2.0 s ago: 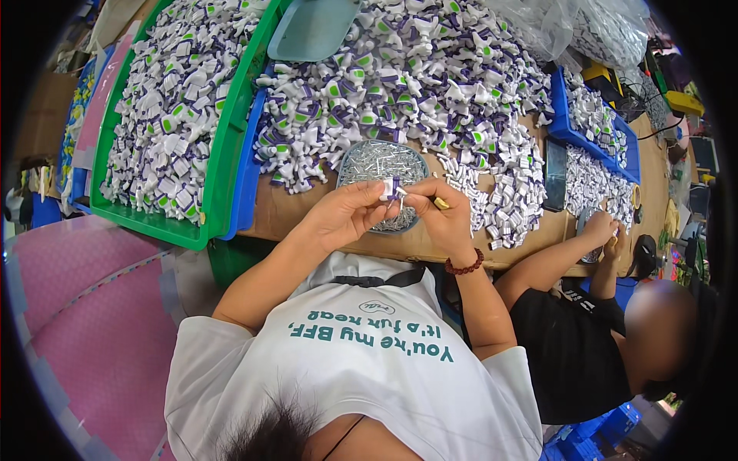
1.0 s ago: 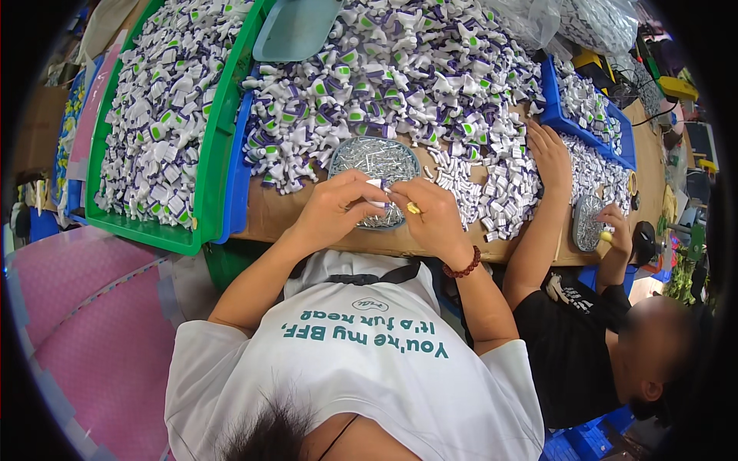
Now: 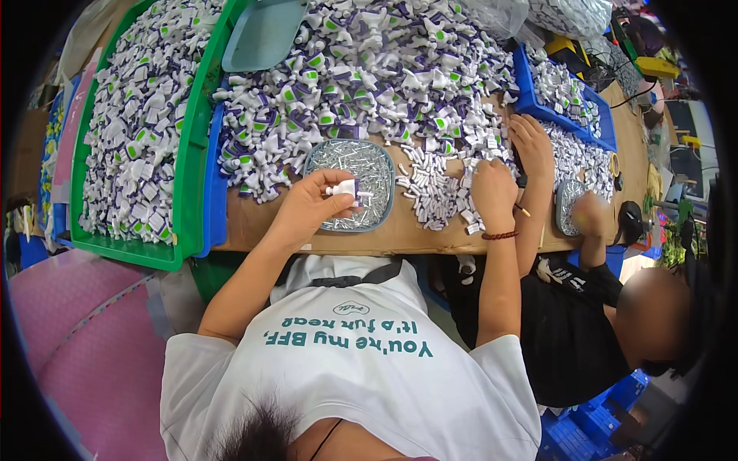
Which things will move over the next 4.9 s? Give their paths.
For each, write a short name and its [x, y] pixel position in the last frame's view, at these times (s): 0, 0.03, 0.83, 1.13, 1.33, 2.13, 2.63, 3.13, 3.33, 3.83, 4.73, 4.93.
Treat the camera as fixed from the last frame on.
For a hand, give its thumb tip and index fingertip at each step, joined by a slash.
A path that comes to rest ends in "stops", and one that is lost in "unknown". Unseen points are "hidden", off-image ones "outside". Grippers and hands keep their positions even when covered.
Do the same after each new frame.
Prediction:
white and purple plastic toy part: [345, 189] [346, 189] [346, 185] [347, 185] [348, 187] [345, 193] [341, 199] [342, 198] [338, 196] [323, 198] [332, 214] [278, 200]
small yellow-handled tool: [522, 210] [525, 209] [418, 176] [409, 179] [410, 179] [403, 190] [401, 191] [394, 194] [377, 192] [351, 214] [338, 213] [375, 176]
small white plastic toy foot: hidden hidden [376, 169] [364, 174] [365, 174] [358, 188] [355, 196] hidden hidden hidden hidden hidden
left hand: [348, 198]/[350, 179] [349, 199]/[351, 179] [340, 186]/[349, 179] [339, 187]/[348, 180] [340, 188]/[349, 181] [339, 189]/[345, 184] [338, 198]/[341, 189] [343, 204]/[340, 190] [345, 203]/[344, 198] [317, 175]/[340, 199] [319, 195]/[339, 222] [275, 201]/[290, 206]
right hand: [477, 175]/[476, 174] [480, 175]/[479, 174] [383, 176]/[384, 164] [372, 182]/[371, 171] [372, 181]/[372, 172] [368, 194]/[367, 186] [365, 199]/[365, 193] [363, 196]/[364, 190] [359, 195]/[355, 183] [350, 227]/[340, 184] [339, 223]/[328, 191] [369, 187]/[356, 174]

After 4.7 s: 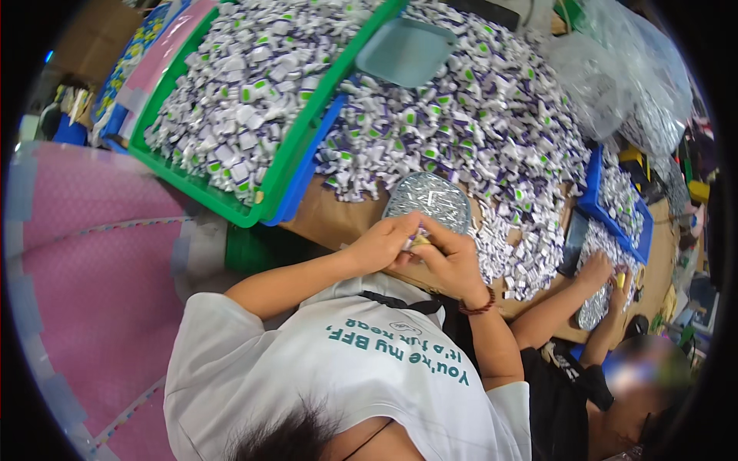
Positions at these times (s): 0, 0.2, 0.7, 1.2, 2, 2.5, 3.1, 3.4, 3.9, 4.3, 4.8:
white and purple plastic toy part: [415, 239] [382, 208] hidden hidden hidden [426, 196] [428, 208] [430, 209] [425, 211] [431, 221] [439, 229]
small yellow-handled tool: [421, 240] [461, 221] [460, 224] [437, 232] [470, 225] [469, 219] [470, 225] [468, 222] [467, 272] [472, 258] [478, 235]
left hand: [414, 218]/[417, 248] [381, 208]/[388, 218] [152, 154]/[161, 137] [308, 182]/[319, 168] [398, 171]/[407, 164] [421, 196]/[429, 189] [425, 210]/[431, 200] [430, 215]/[436, 202] [425, 212]/[431, 202] [429, 219]/[433, 215] [433, 226]/[438, 223]
right hand: [418, 249]/[419, 217] [454, 228]/[445, 213] [463, 223]/[453, 217] [439, 237]/[441, 228] [453, 231]/[456, 214] [443, 227]/[461, 196] [443, 229]/[466, 199] [442, 227]/[458, 201] [480, 247]/[484, 243] [486, 242]/[488, 234] [456, 237]/[456, 231]

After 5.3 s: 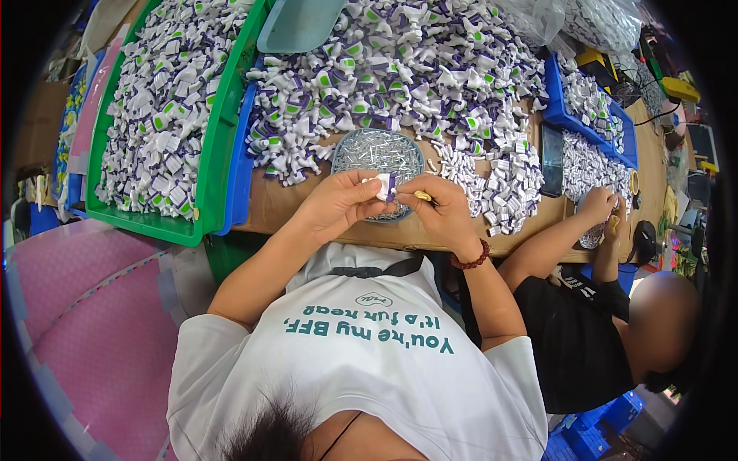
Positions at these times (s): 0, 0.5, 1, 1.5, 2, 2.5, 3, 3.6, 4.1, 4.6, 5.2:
small yellow-handled tool: [422, 196] [465, 177] [491, 166] [542, 200] [482, 155] [433, 166] [440, 161] [441, 163] [436, 164] [437, 175] [447, 165]
small white plastic toy foot: hidden hidden hidden hidden [456, 156] [403, 166] [399, 165] [401, 169] [398, 171] [396, 180] [404, 169]
right hand: [403, 199]/[402, 192] [461, 174]/[461, 169] [502, 170]/[497, 165] [509, 173]/[510, 171] [455, 157]/[462, 157] [407, 174]/[403, 161] [406, 173]/[406, 164] [408, 175]/[409, 171] [405, 177]/[406, 173] [402, 188]/[403, 183] [411, 176]/[411, 172]

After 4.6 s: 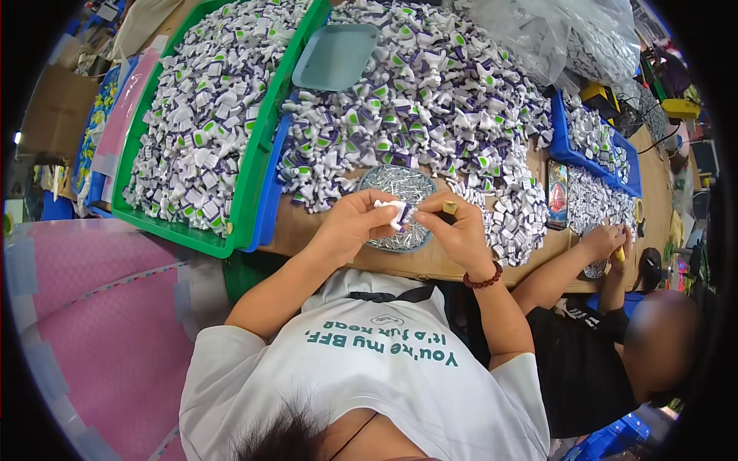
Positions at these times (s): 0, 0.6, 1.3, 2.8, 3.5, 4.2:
white and purple plastic toy part: [397, 213] [399, 208] [406, 216] [387, 223] [388, 240] [368, 220]
small yellow-handled tool: [450, 209] [459, 200] [452, 211] [400, 235] [394, 247] [390, 227]
left hand: [391, 209]/[396, 205] [391, 204]/[398, 201] [399, 210]/[403, 205] [384, 197]/[397, 225] [383, 223]/[391, 255] [359, 197]/[379, 231]
right hand: [419, 219]/[420, 214] [427, 209]/[427, 206] [426, 217]/[426, 214] [397, 246]/[395, 202] [394, 257]/[384, 224] [387, 240]/[372, 203]

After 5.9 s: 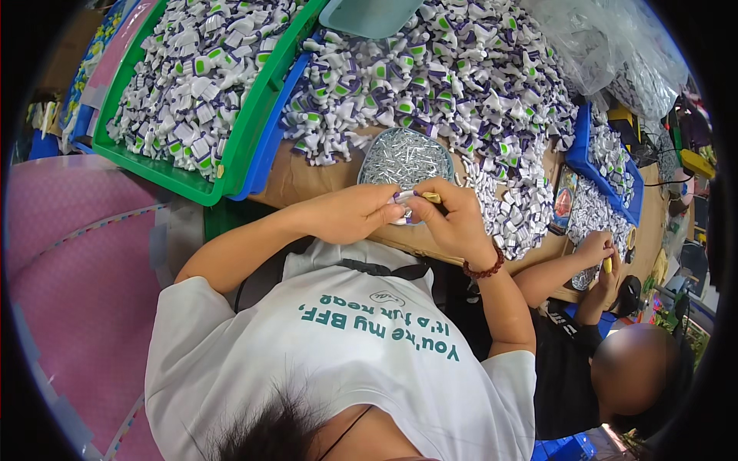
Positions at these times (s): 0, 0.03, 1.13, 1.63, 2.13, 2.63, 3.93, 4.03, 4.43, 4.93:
white and purple plastic toy part: [402, 205] [402, 206] [396, 208] [405, 184] [409, 193] [406, 199] [385, 188] [373, 188] hidden hidden
small yellow-handled tool: [431, 197] [431, 197] [405, 200] [412, 204] [413, 208] [410, 215] [395, 197] [383, 197] [440, 177] [448, 186]
left hand: [403, 210]/[389, 214] [402, 210]/[388, 214] [398, 212]/[388, 207] [402, 170]/[409, 188] [410, 179]/[411, 207] [406, 191]/[408, 214] [383, 180]/[393, 200] [368, 183]/[372, 202] [165, 168]/[174, 152] [310, 171]/[317, 157]
right hand: [410, 204]/[413, 198] [410, 203]/[413, 197] [406, 209]/[405, 200] [402, 214]/[406, 161] [402, 223]/[403, 165] [404, 223]/[398, 174] [384, 210]/[377, 172] [375, 208]/[365, 167] [432, 185]/[423, 164] [440, 192]/[434, 177]

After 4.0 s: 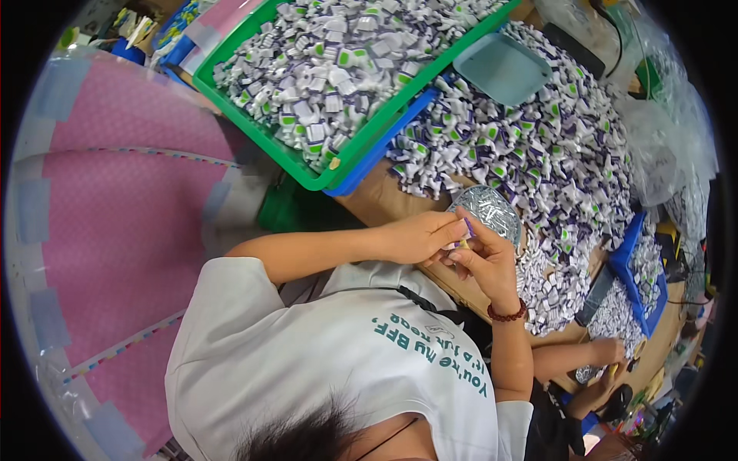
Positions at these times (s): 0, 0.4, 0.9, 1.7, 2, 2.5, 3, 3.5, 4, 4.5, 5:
small yellow-handled tool: [465, 244] [512, 244] [512, 253] [480, 249] [484, 249] [518, 255] [516, 261] [506, 256] [511, 260] [521, 247] [527, 260]
white and purple plastic toy part: hidden hidden hidden hidden [442, 169] [464, 201] [458, 200] [482, 226] [480, 229] [481, 232] [489, 238]
left hand: [462, 229]/[456, 246] [282, 135]/[297, 125] [418, 200]/[429, 190] [445, 182]/[455, 179] [445, 175]/[454, 169] [467, 187]/[475, 190] [473, 206]/[481, 201] [480, 230]/[485, 220] [481, 234]/[487, 226] [480, 232]/[487, 225] [487, 233]/[490, 236]
right hand: [455, 252]/[458, 213] [504, 248]/[502, 227] [504, 256]/[503, 242] [486, 256]/[486, 249] [484, 253]/[487, 248] [500, 244]/[500, 243] [496, 249]/[496, 242] [487, 247]/[490, 241] [489, 248]/[494, 242] [521, 254]/[525, 253] [508, 251]/[509, 242]

